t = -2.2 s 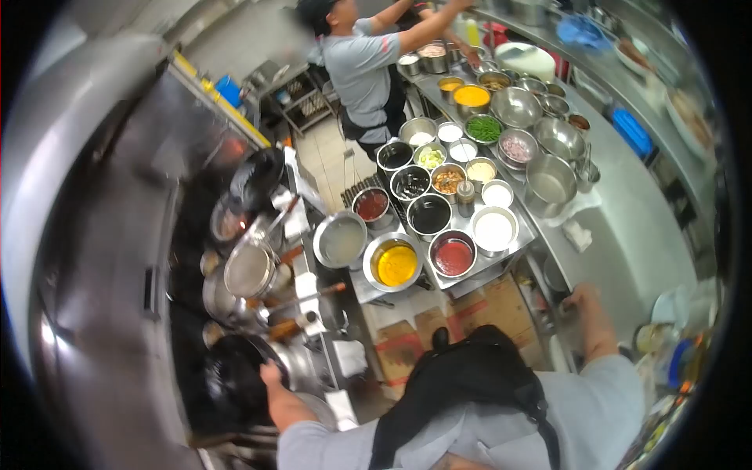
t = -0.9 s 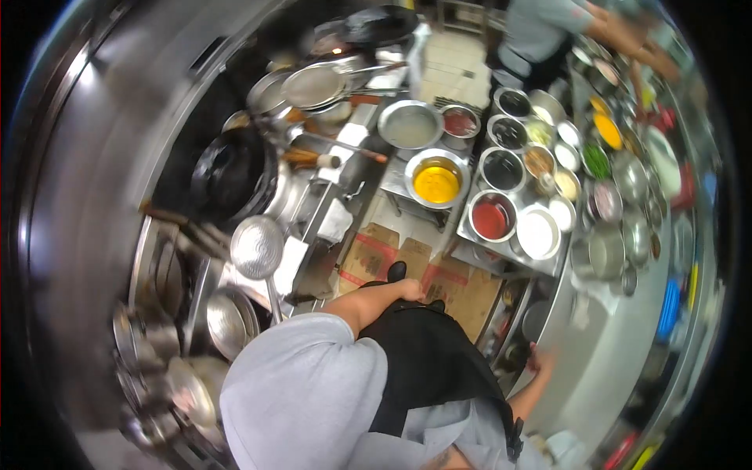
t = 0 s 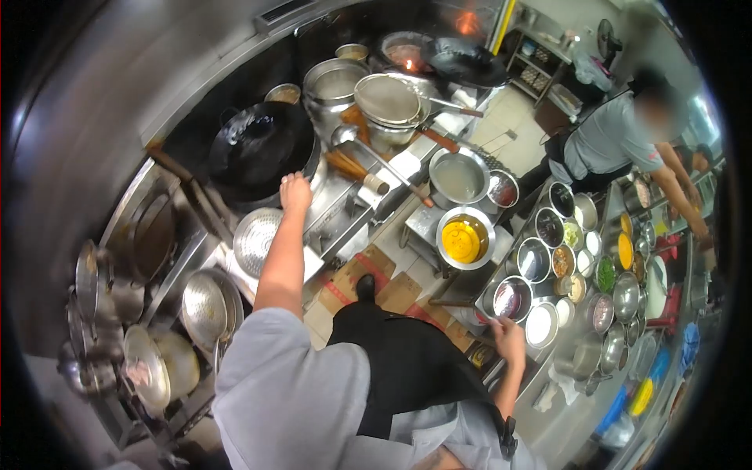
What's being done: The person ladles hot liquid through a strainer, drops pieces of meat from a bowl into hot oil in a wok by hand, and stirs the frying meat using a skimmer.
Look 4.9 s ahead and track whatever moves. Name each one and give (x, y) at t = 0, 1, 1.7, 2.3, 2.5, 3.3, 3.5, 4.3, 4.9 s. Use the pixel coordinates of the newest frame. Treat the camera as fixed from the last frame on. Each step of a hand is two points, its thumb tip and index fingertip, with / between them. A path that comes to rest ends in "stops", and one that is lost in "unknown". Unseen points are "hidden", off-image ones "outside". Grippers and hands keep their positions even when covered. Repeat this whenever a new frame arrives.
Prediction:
stacked mesh strainers: (388, 100) (391, 100) (354, 76) (251, 137) (250, 138) (259, 142) stops
long-handled steel ladle: (380, 162) (380, 162) (392, 172) (368, 151) (360, 138) (410, 133) (404, 134) (410, 129) (413, 125)
left hand: (306, 176)/(300, 175) (433, 119)/(445, 133) (366, 114)/(376, 116) (269, 176)/(280, 175) (266, 179)/(276, 178) (270, 184)/(278, 185) (271, 187)/(279, 187) stops
right hand: (496, 318)/(498, 317) (429, 267)/(433, 272) (438, 197)/(440, 203) (403, 179)/(409, 182) (394, 172)/(405, 177) (419, 154)/(427, 165) (414, 129)/(408, 136) (421, 119)/(413, 123) (423, 116)/(410, 121)

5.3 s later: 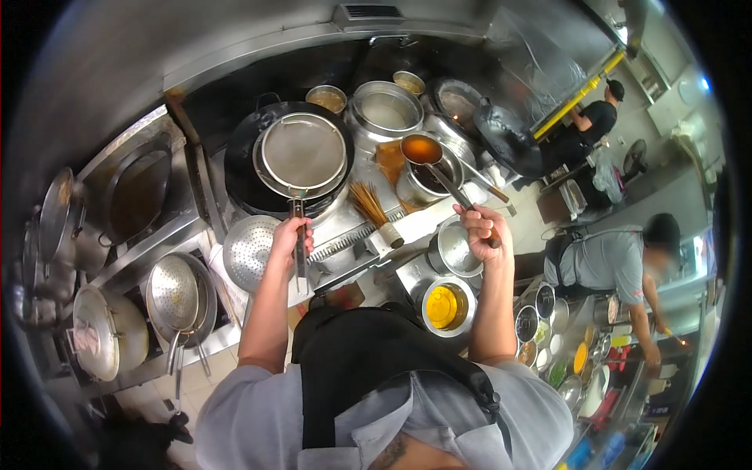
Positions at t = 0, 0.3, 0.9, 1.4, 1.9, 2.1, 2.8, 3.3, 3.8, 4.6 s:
long-handled steel ladle: (447, 183) (405, 169) (339, 170) (408, 156) (455, 193) (450, 197) (461, 193) (448, 180) (382, 156) (390, 151)
left hand: (303, 216)/(308, 219) (307, 209)/(311, 213) (301, 203)/(306, 209) (300, 199)/(308, 204) (297, 205)/(305, 209) (296, 206)/(305, 210) (296, 206)/(304, 209) (301, 204)/(308, 209) (305, 203)/(308, 208) (303, 197)/(310, 202)
right hand: (477, 201)/(460, 203) (449, 187)/(426, 192) (359, 203)/(355, 210) (425, 226)/(420, 221) (457, 232)/(457, 234) (456, 218)/(452, 227) (479, 210)/(469, 209) (478, 198)/(463, 197) (422, 172)/(403, 177) (412, 220)/(412, 210)

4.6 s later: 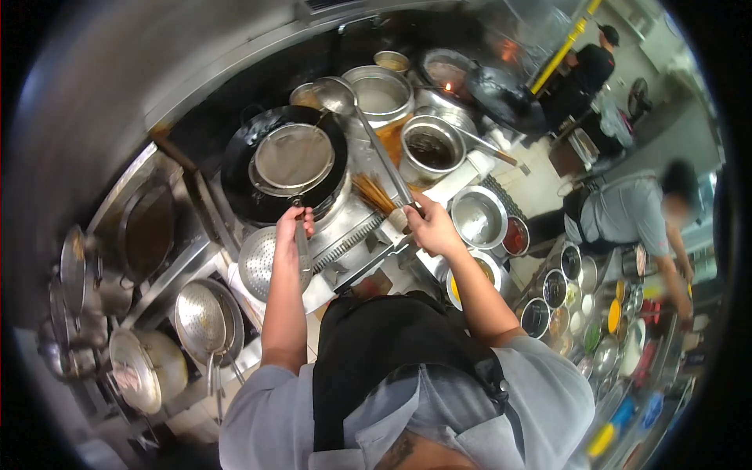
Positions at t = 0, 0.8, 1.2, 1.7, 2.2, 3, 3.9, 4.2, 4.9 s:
stacked mesh strainers: (293, 157) (301, 158) (298, 159) (297, 159) (295, 160) (297, 155) (302, 154) (302, 153) (309, 157)
long-handled steel ladle: (374, 141) (450, 176) (452, 170) (452, 165) (396, 160) (368, 147) (451, 171) (455, 169) (474, 156)
left hand: (301, 204)/(308, 206) (301, 208)/(310, 210) (300, 210)/(308, 212) (302, 210)/(310, 212) (306, 209)/(313, 213) (302, 202)/(311, 205) (303, 204)/(313, 206) (304, 204)/(313, 205) (319, 209)/(327, 209)
right hand: (410, 208)/(410, 197) (459, 188)/(457, 195) (472, 178)/(462, 180) (482, 177)/(467, 178) (441, 169)/(421, 177) (405, 206)/(399, 203) (464, 185)/(462, 192) (474, 176)/(469, 179) (504, 169)/(492, 172)

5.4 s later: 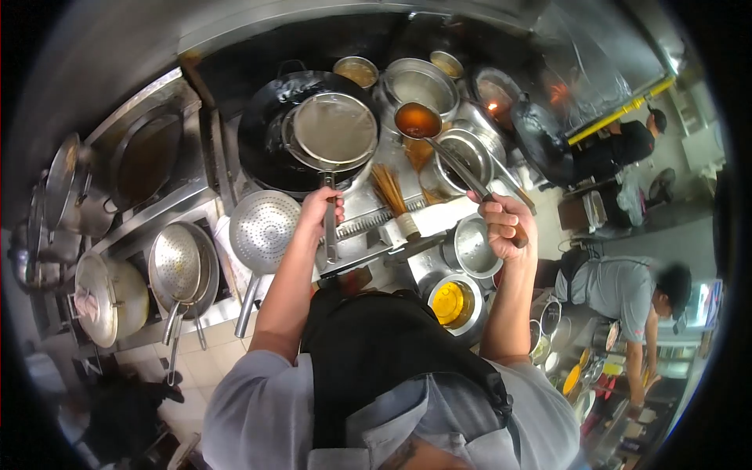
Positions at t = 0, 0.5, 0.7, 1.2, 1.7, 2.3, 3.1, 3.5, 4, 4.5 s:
stacked mesh strainers: (334, 130) (322, 128) (325, 127) (328, 124) (325, 125) stops
long-handled steel ladle: (451, 161) (368, 142) (379, 128) (482, 170) (464, 186) (469, 186) (478, 172) (431, 149) (366, 140) (458, 157)
left hand: (337, 188)/(338, 192) (324, 180)/(330, 184) (320, 180)/(326, 185) (314, 183)/(321, 186) (309, 185)/(318, 187) (310, 185)/(319, 188) (314, 184)/(320, 186) (315, 181)/(321, 184) (315, 178)/(321, 182) (308, 179)/(316, 182)
right hand: (498, 191)/(474, 191) (392, 192)/(387, 195) (405, 199)/(404, 186) (483, 230)/(481, 227) (467, 214)/(466, 223) (495, 206)/(482, 204) (515, 203)/(495, 199) (485, 186)/(457, 182) (387, 186)/(383, 187) (463, 231)/(466, 216)

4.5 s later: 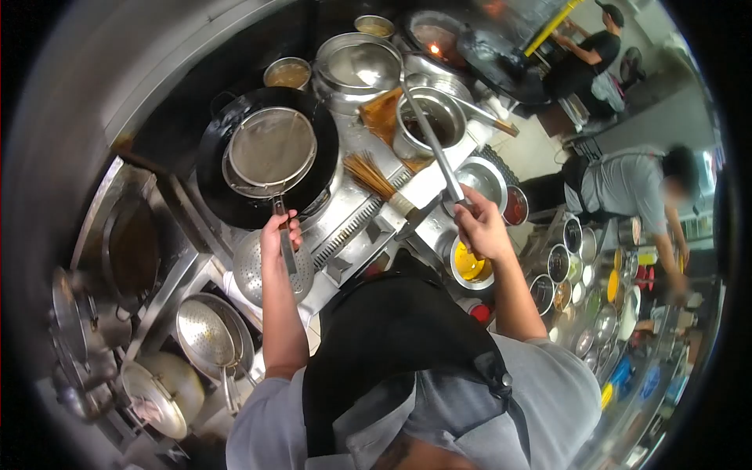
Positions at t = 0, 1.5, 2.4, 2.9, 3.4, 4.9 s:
long-handled steel ladle: (423, 129) (461, 139) (372, 141) (308, 153) (434, 121) (474, 150)
right hand: (457, 206)/(455, 186) (506, 158)/(489, 160) (449, 150)/(416, 161) (364, 204)/(360, 199) (481, 199)/(471, 180) (510, 167)/(495, 170)

